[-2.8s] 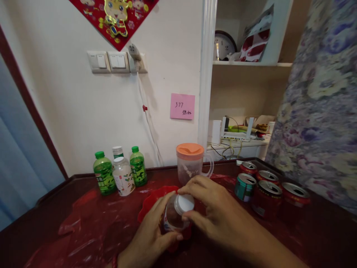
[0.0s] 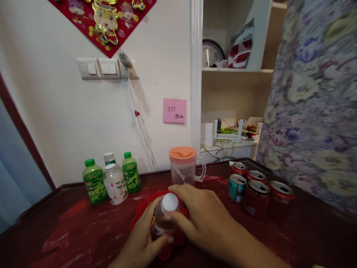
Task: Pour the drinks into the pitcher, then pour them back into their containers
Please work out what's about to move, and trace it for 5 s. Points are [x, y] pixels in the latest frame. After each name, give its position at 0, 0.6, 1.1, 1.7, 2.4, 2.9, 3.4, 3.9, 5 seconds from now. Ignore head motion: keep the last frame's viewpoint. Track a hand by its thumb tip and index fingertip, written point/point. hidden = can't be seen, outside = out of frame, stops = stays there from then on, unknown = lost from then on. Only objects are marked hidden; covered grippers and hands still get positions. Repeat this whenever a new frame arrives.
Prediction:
clear bottle with orange and blue patterned label: [163, 223] [161, 211] [162, 211] [162, 186] [172, 176] [177, 171] stops
clear bottle with green leaf label: [116, 186] [116, 186] [116, 186] [116, 186] [116, 186] [116, 186] [116, 186] [117, 188] [165, 214]
clear pitcher with orange lid: [183, 167] [183, 167] [192, 174] [198, 177] [199, 176] [199, 178] [199, 179] [202, 169] [202, 169]
white bottle cap: [170, 203] [158, 182] [159, 183] [156, 161] [170, 157] [177, 156] stops
white bottle cap: [110, 167] [110, 167] [110, 167] [110, 167] [110, 167] [110, 167] [111, 169] [112, 171] [168, 170]
left hand: [172, 232]/[167, 197] [165, 212]/[158, 189] [166, 212]/[159, 190] [166, 186]/[159, 171] unknown
right hand: [171, 211]/[169, 191] [201, 163]/[201, 161] [208, 162]/[206, 173] [218, 160]/[221, 175] [222, 160]/[219, 173] [221, 161]/[218, 174] [225, 162]/[222, 165] [243, 153]/[244, 152] [170, 228]/[167, 184]

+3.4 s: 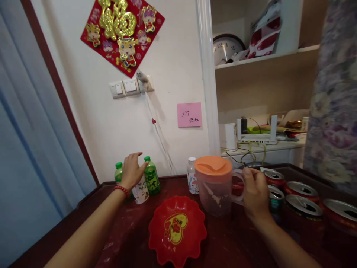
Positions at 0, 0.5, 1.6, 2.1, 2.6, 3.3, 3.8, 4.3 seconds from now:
clear bottle with green leaf label: [140, 189] [139, 188] [173, 219] [166, 204] [167, 204] [169, 202] [170, 205] [172, 208]
clear pitcher with orange lid: [215, 186] [210, 177] stops
white bottle cap: [134, 170] [134, 172] [176, 175] [190, 196] [191, 198] [199, 188] hidden hidden
left hand: [148, 161]/[144, 154] [140, 179]/[137, 168] [173, 239]/[169, 183] [169, 216]/[168, 188] [165, 216]/[169, 188] [168, 217]/[167, 187] [174, 207]/[164, 189] [176, 212]/[168, 196]
right hand: [246, 169]/[244, 172] [263, 160]/[266, 159] [177, 235]/[175, 189] [187, 203]/[189, 191] [193, 210]/[188, 185] [201, 194]/[194, 183] outside outside

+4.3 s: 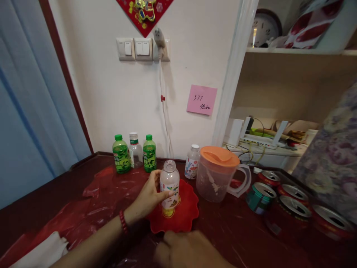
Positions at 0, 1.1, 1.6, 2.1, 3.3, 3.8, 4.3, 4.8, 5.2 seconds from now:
clear pitcher with orange lid: [216, 174] [215, 180] [209, 177] [201, 173] hidden [198, 162] stops
left hand: [174, 191]/[166, 175] [170, 195]/[165, 176] [170, 197]/[165, 176] stops
right hand: outside/[159, 255] [244, 160]/[251, 178] unknown

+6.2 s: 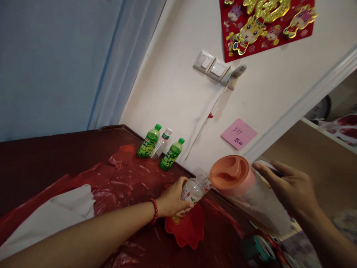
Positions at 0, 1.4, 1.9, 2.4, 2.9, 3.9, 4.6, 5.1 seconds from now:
clear pitcher with orange lid: [248, 193] [246, 192] [246, 192] [246, 191] [247, 192] [245, 192] [241, 206] [238, 210]
left hand: [190, 207]/[189, 184] [191, 207]/[189, 183] [191, 207]/[190, 183] [191, 207]/[189, 183] [191, 206]/[189, 183] [191, 205]/[190, 183] [193, 200]/[192, 181] [196, 200]/[193, 180]
right hand: [254, 165]/[264, 177] [252, 164]/[261, 176] [252, 164]/[261, 175] [251, 163]/[259, 171] [253, 164]/[261, 174] [250, 165]/[263, 179] [277, 195]/[276, 214] [278, 212]/[268, 228]

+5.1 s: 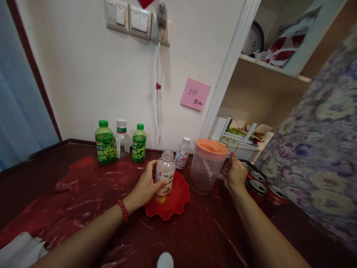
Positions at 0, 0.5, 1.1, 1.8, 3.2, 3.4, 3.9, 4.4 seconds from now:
white bottle cap: [165, 261] [165, 261] outside [168, 154] stops
left hand: [168, 179]/[161, 163] [168, 179]/[161, 163] [169, 182]/[162, 165] [167, 185]/[161, 166] [167, 187]/[161, 167] [167, 187]/[161, 167] [167, 187]/[161, 167] [166, 183]/[162, 166]
right hand: [234, 152]/[233, 167] [236, 157]/[234, 164] outside/[155, 262] [169, 157]/[164, 151] [169, 159]/[159, 158] [166, 159]/[162, 157] [165, 158]/[164, 156] [179, 185]/[177, 185]

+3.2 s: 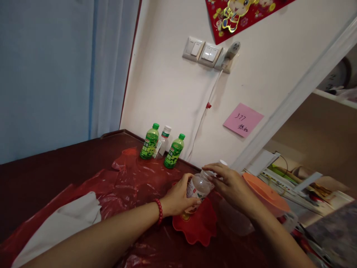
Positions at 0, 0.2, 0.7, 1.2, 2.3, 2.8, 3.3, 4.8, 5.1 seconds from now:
clear bottle with green leaf label: [196, 192] [196, 192] [196, 192] [197, 191] [202, 162] [202, 165] [201, 169] stops
white bottle cap: [223, 163] [223, 163] [223, 163] [223, 163] [223, 163] [223, 163] [223, 163] [235, 159] [243, 162]
white bottle cap: [208, 174] [207, 174] [206, 173] [206, 172] [206, 143] [205, 149] [208, 150] stops
left hand: [198, 203]/[195, 179] [199, 203]/[196, 179] [198, 203]/[196, 179] [200, 199]/[198, 179] [209, 166]/[202, 155] [208, 169]/[203, 160] [193, 152]/[187, 138] [237, 165]/[238, 160] [243, 170]/[243, 162]
right hand: [211, 176]/[201, 171] [208, 175]/[203, 170] [207, 174]/[204, 171] [221, 209]/[217, 208] [210, 251]/[217, 242] [226, 249]/[225, 248] [234, 251]/[224, 250] [224, 245]/[224, 249] [234, 248]/[227, 250]

